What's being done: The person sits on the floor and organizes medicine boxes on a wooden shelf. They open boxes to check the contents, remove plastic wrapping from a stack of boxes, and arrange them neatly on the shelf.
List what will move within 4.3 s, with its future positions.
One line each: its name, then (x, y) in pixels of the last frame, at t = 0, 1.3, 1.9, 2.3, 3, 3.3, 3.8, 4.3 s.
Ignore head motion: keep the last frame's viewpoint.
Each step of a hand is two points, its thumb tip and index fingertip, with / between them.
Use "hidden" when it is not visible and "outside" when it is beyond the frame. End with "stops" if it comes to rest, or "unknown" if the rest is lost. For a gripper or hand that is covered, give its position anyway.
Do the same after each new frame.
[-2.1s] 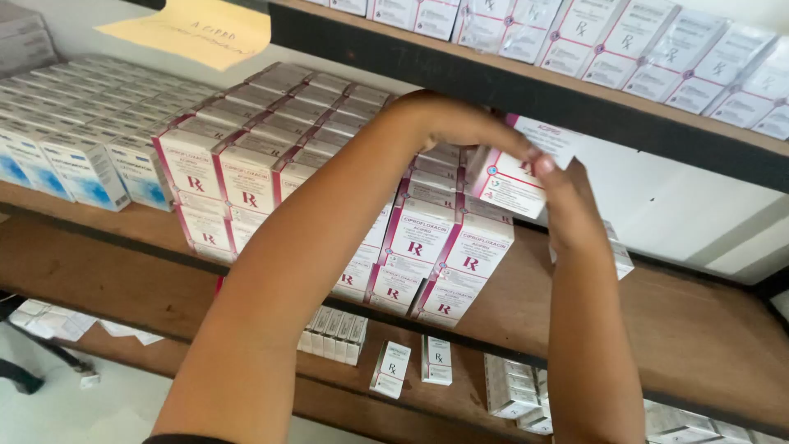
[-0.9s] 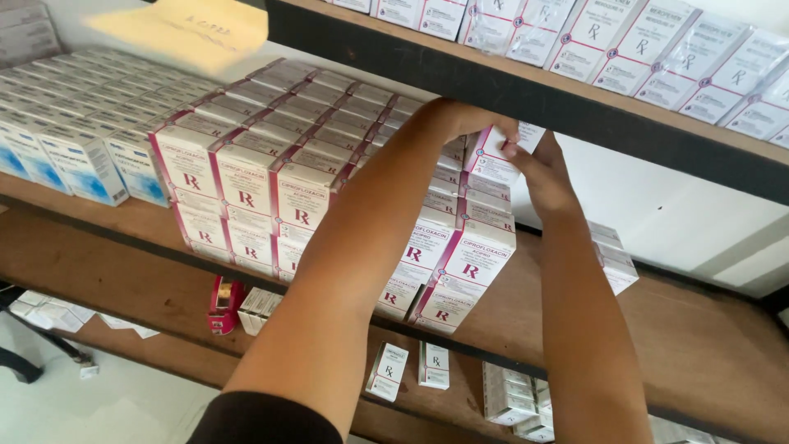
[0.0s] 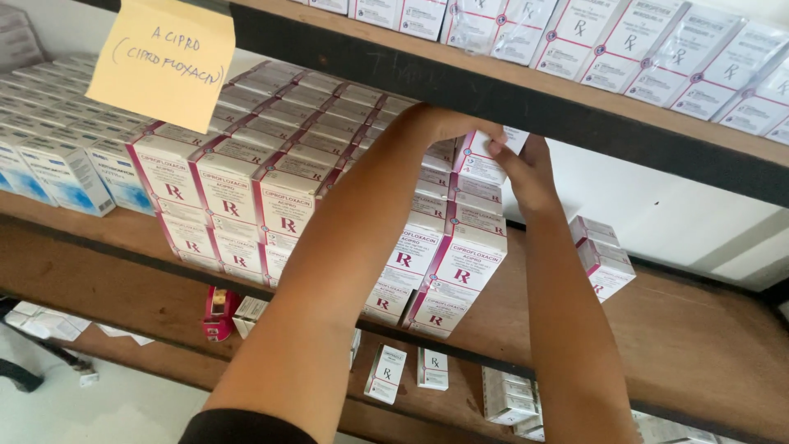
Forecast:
white and pink ciprofloxacin box: (489, 152) (618, 203) stops
white and pink ciprofloxacin box: (607, 271) (633, 290) (603, 301) (579, 318) (586, 327) (590, 328) (578, 328) (579, 330)
left hand: (504, 144)/(497, 120) (629, 310)/(627, 285) (597, 329)/(581, 279) (575, 333)/(561, 276) (565, 341)/(562, 290) (563, 338)/(567, 292) (557, 328)/(563, 289) (559, 331)/(564, 291)
right hand: (488, 144)/(508, 121) (626, 318)/(633, 306) (594, 321)/(617, 299) (578, 343)/(584, 323) (601, 322)/(597, 300) (598, 326)/(597, 303) (596, 316)/(597, 301) (598, 312)/(598, 300)

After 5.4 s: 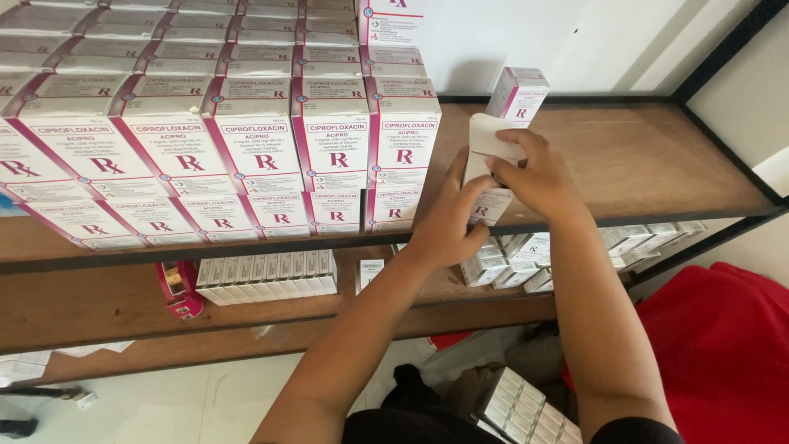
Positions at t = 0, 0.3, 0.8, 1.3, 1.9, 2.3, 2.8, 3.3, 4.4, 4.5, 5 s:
white and pink ciprofloxacin box: (489, 187) (492, 188) (488, 186) (486, 192) (492, 200) (496, 206) (503, 196) (482, 177) (466, 184) stops
clear medicine bottle: hidden hidden (488, 172) (486, 185) (497, 209) (501, 214) (521, 195) (554, 214) (511, 197) stops
left hand: (483, 225)/(497, 183) (482, 226)/(503, 188) (481, 208)/(467, 144) (481, 217)/(448, 147) (486, 205)/(476, 163) (478, 210)/(476, 178) (509, 232)/(484, 169) (482, 202)/(454, 144) (453, 180)/(436, 146) (459, 189)/(436, 146) (477, 201)/(438, 142)
right hand: (492, 161)/(502, 137) (531, 155)/(520, 135) (525, 173)/(513, 160) (497, 209)/(487, 176) (503, 227)/(501, 198) (505, 232)/(502, 206) (539, 209)/(539, 179) (590, 186)/(577, 169) (533, 164)/(520, 159) (534, 165)/(521, 160) (536, 170)/(525, 169)

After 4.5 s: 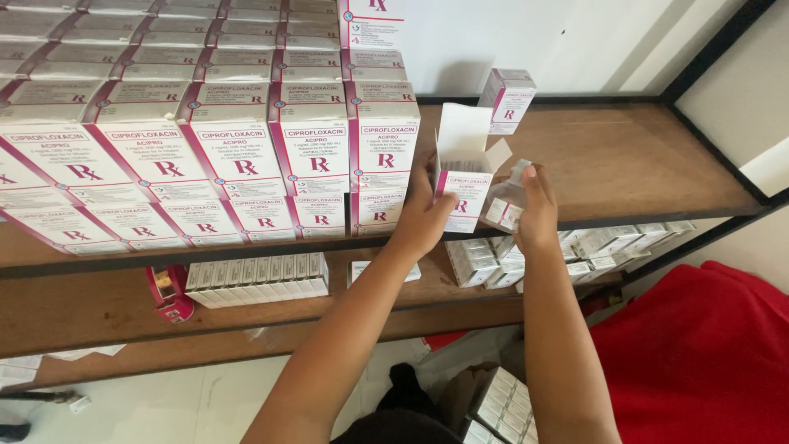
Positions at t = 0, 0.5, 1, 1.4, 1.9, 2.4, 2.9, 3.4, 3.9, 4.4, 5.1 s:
white and pink ciprofloxacin box: (462, 191) (463, 193) (474, 197) (483, 209) (482, 215) (482, 215) (484, 217) (482, 219) (477, 194) (464, 192) (478, 198)
clear medicine bottle: (509, 200) (508, 204) (514, 208) (526, 190) (526, 188) (523, 186) (524, 186) (522, 188) (516, 211) (512, 208) (530, 245)
left hand: (455, 193)/(432, 150) (473, 205)/(433, 147) (476, 217)/(443, 168) (485, 237)/(455, 189) (471, 240)/(457, 195) (470, 241)/(458, 194) (473, 241)/(461, 195) (473, 242)/(462, 196) (471, 201)/(448, 159) (461, 185)/(431, 143) (465, 220)/(441, 178)
right hand: (531, 167)/(518, 162) (533, 172)/(522, 171) (535, 172)/(515, 171) (538, 175)/(518, 177) (539, 174)/(516, 184) (540, 174)/(515, 182) (539, 173)/(515, 184) (539, 177)/(515, 185) (540, 181)/(529, 172) (537, 177)/(515, 182) (543, 219)/(530, 216)

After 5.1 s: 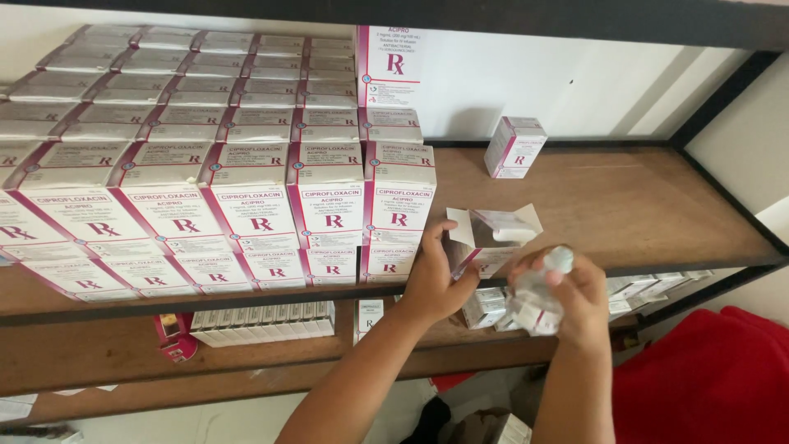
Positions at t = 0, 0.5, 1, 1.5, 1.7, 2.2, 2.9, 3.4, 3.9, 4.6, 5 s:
clear medicine bottle: (539, 296) (527, 248) (500, 246) (498, 250) (494, 247) (484, 244) hidden hidden hidden hidden hidden
left hand: (472, 267)/(449, 224) (468, 274)/(453, 237) (466, 274)/(450, 236) (466, 275)/(453, 233) (465, 274)/(453, 232) (471, 266)/(448, 206) (469, 243)/(460, 211) (469, 241)/(459, 212) (472, 242)/(451, 204) (475, 245)/(473, 211) (480, 248)/(467, 213)
right hand: (552, 270)/(538, 265) (528, 254)/(535, 221) (511, 265)/(510, 232) (491, 259)/(492, 228) (487, 259)/(486, 228) (489, 248)/(481, 232) (514, 225)/(523, 203) (515, 207)/(511, 202) (511, 187)/(502, 184) (500, 234)/(497, 222) (488, 253)/(503, 217)

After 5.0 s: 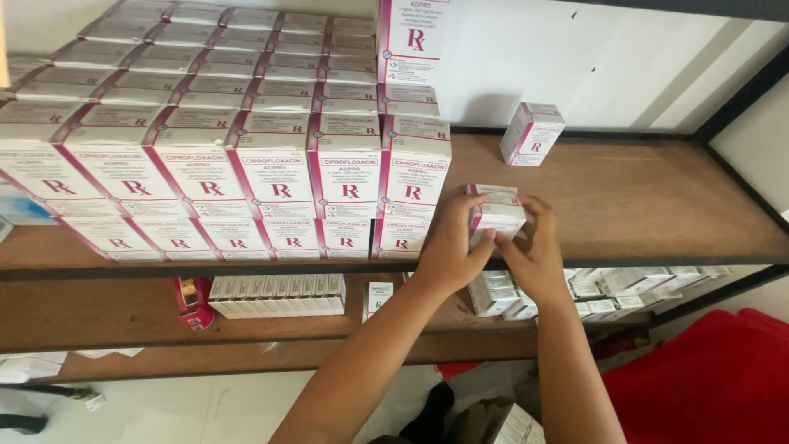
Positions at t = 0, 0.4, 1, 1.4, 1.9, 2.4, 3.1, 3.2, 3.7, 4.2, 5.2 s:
white and pink ciprofloxacin box: (496, 217) (564, 162) (509, 63) (531, 75) (420, 45) (425, 46) (427, 70) stops
white and pink ciprofloxacin box: (531, 134) (531, 134) (531, 134) (531, 134) (531, 134) (531, 134) (531, 134) (531, 134) (559, 131) (562, 176) (517, 239)
left hand: (492, 231)/(481, 196) (545, 185)/(541, 133) (481, 72)/outside (427, 186)/(427, 121) (428, 180)/(428, 122) (430, 180)/(434, 120) (559, 210)/(573, 168) (553, 175)/(550, 136) (536, 159)/(504, 116) (544, 195)/(531, 178) (513, 246)/(487, 186)
right hand: (500, 237)/(517, 201) (542, 189)/(573, 146) (507, 69)/(544, 15) (529, 85)/(583, 44) (423, 55)/(466, 2) (432, 69)/(466, 7) (496, 205)/(504, 171) (531, 181)/(529, 164) (515, 171)/(552, 130) (528, 195)/(564, 146) (511, 217)/(507, 194)

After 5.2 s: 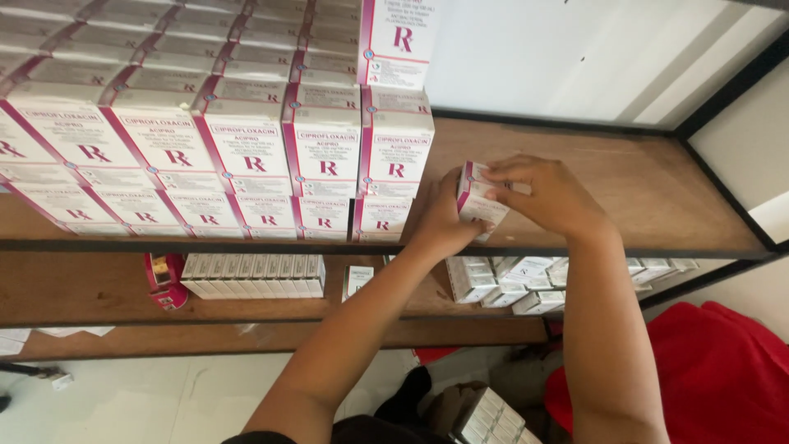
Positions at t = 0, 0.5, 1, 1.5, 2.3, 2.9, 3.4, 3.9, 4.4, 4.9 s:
left hand: (490, 228)/(467, 168) (493, 224)/(468, 168) (494, 227)/(467, 172) (493, 227)/(473, 178) (494, 228)/(471, 176) (486, 226)/(481, 179) (488, 227)/(485, 167) (488, 219)/(449, 169) (488, 222)/(448, 178) (490, 230)/(478, 187)
right hand: (488, 197)/(485, 174) (489, 191)/(484, 171) (499, 184)/(491, 174) (495, 184)/(493, 173) (502, 183)/(497, 175) (511, 142)/(535, 123) (501, 169)/(506, 156) (528, 184)/(517, 176) (495, 206)/(498, 183) (493, 215)/(497, 193)

